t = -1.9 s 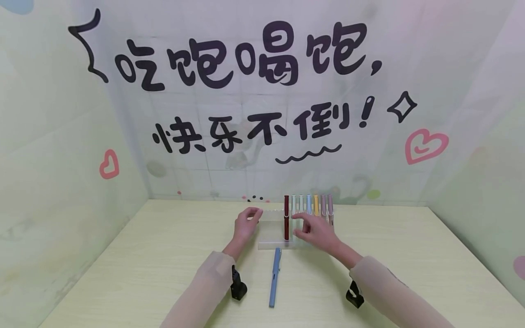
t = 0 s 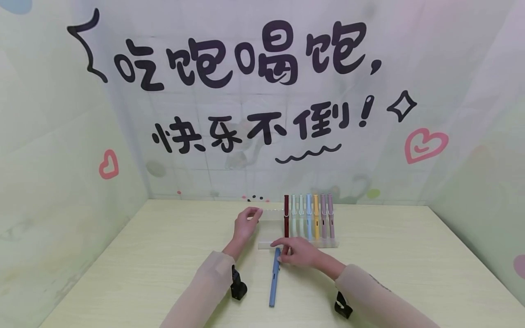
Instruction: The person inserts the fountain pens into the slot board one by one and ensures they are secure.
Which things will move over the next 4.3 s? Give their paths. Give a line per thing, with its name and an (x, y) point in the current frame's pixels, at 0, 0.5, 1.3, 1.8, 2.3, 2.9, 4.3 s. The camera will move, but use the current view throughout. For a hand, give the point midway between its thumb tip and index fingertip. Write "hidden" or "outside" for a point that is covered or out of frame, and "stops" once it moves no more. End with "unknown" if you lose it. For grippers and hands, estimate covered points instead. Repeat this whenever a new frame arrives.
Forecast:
steel-blue fountain pen: (275, 277) (275, 277) (274, 274) (275, 271) (274, 255) (283, 255) (292, 238)
right hand: (268, 252) (271, 253) (280, 259) (286, 257) (287, 244) (286, 231) (283, 212)

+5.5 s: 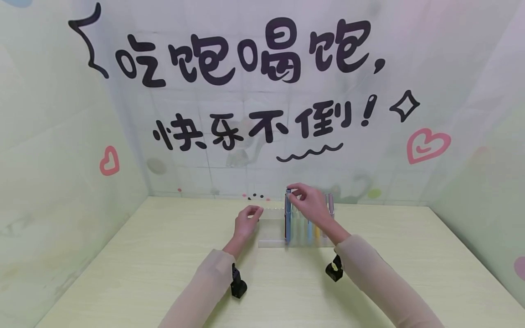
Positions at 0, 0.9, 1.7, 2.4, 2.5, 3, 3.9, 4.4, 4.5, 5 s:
right hand: (280, 192) (275, 192) (272, 198) stops

